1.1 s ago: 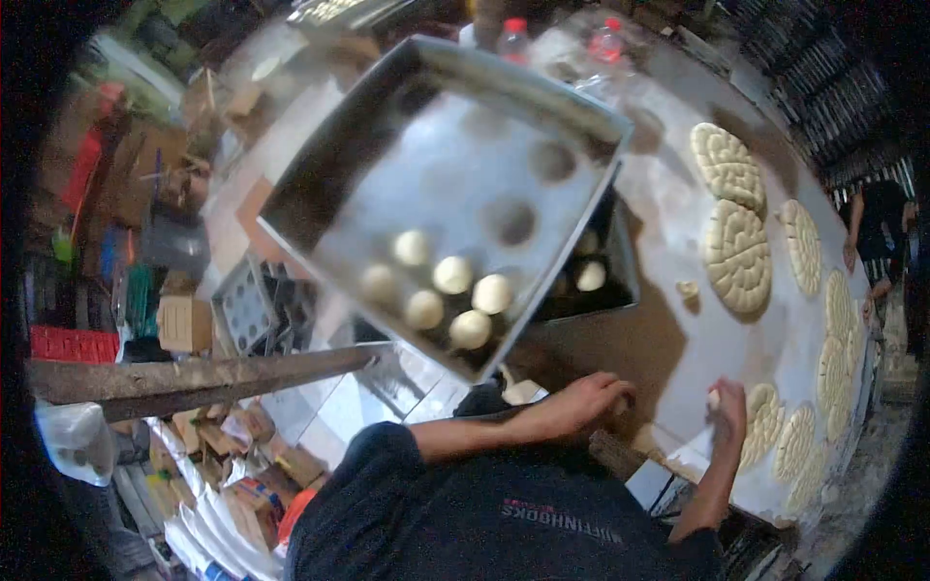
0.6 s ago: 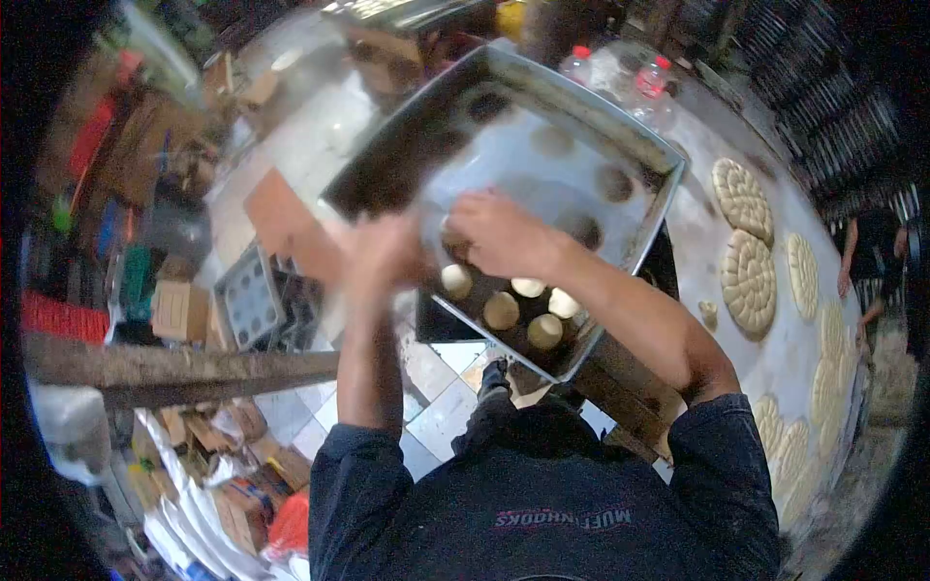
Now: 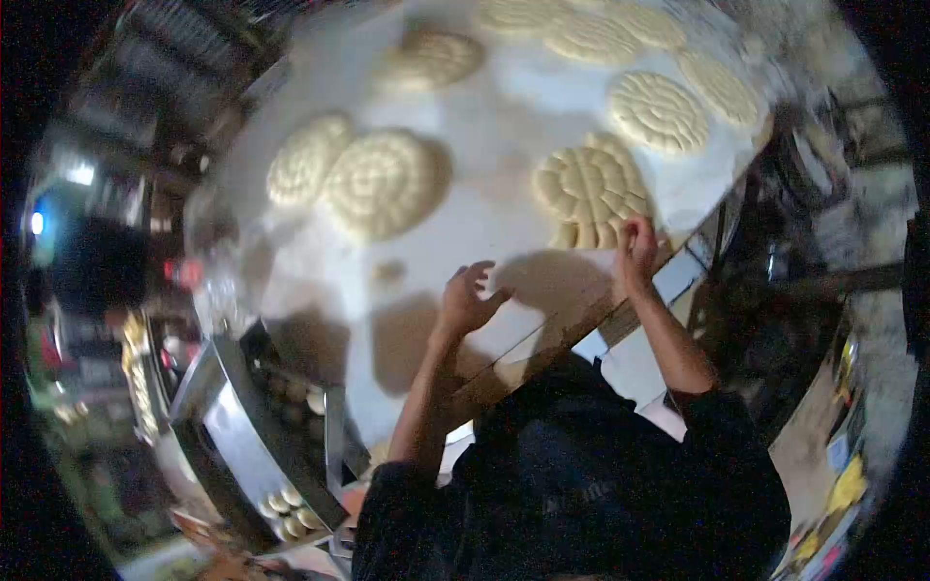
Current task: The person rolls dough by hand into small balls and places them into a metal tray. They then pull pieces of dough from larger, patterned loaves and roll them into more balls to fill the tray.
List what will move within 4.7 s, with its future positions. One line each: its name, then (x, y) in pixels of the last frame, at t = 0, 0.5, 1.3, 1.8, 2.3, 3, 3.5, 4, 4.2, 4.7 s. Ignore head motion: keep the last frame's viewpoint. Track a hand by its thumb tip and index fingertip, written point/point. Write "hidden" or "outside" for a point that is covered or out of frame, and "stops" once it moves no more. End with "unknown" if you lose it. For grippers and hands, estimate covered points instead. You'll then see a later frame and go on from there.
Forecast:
small dough ball: hidden (555, 231) (391, 391) (394, 317) hidden hidden hidden (262, 537) stops
small dough ball: hidden (638, 237) (471, 335) (484, 269) hidden hidden (246, 536) (272, 534) stops
left hand: (511, 288)/(491, 262) (582, 243)/(565, 238) (386, 375)/(391, 378) (410, 297)/(402, 302) (391, 297)/(391, 285) (423, 400)/(417, 382) (260, 532)/(260, 530) (348, 566)/(325, 559) (503, 359)/(492, 335) (597, 221)/(601, 228)
right hand: (607, 230)/(610, 229) (646, 226)/(644, 227) (471, 324)/(482, 312) (469, 266)/(476, 255) (464, 265)/(464, 257) (503, 253)/(503, 251) (248, 546)/(234, 540) (314, 433)/(308, 427) (571, 311)/(566, 302) (619, 222)/(611, 225)

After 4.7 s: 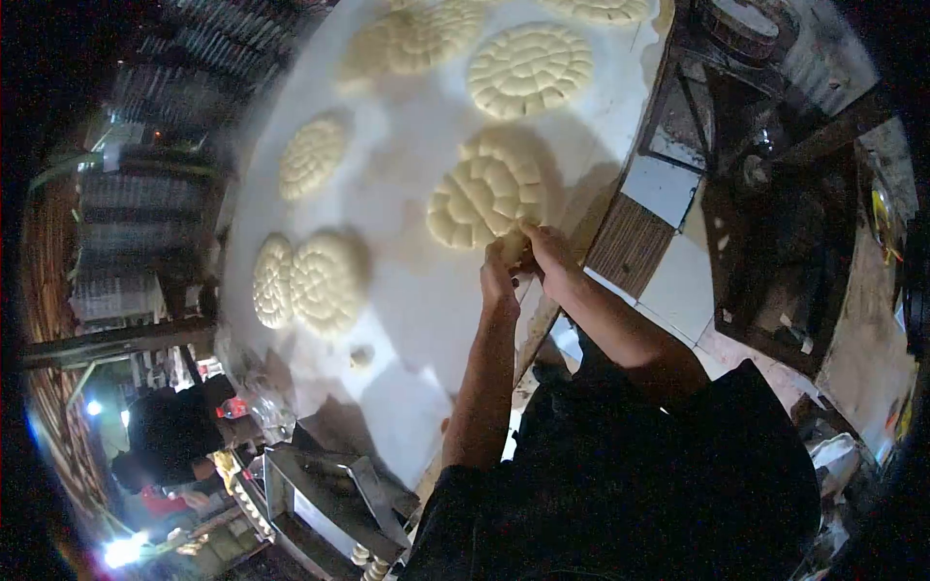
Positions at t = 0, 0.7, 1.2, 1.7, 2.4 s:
small dough ball: (509, 248) (417, 462) (412, 431) (409, 412) (337, 366)
small dough ball: (523, 238) (444, 454) (447, 333) hidden hidden
left hand: (496, 235)/(510, 234) (416, 459)/(399, 461) (397, 403)/(378, 407) (399, 416)/(394, 406) (337, 365)/(337, 357)
right hand: (519, 223)/(517, 226) (442, 442)/(449, 420) (452, 327)/(452, 317) (429, 319)/(423, 314) (326, 359)/(328, 353)

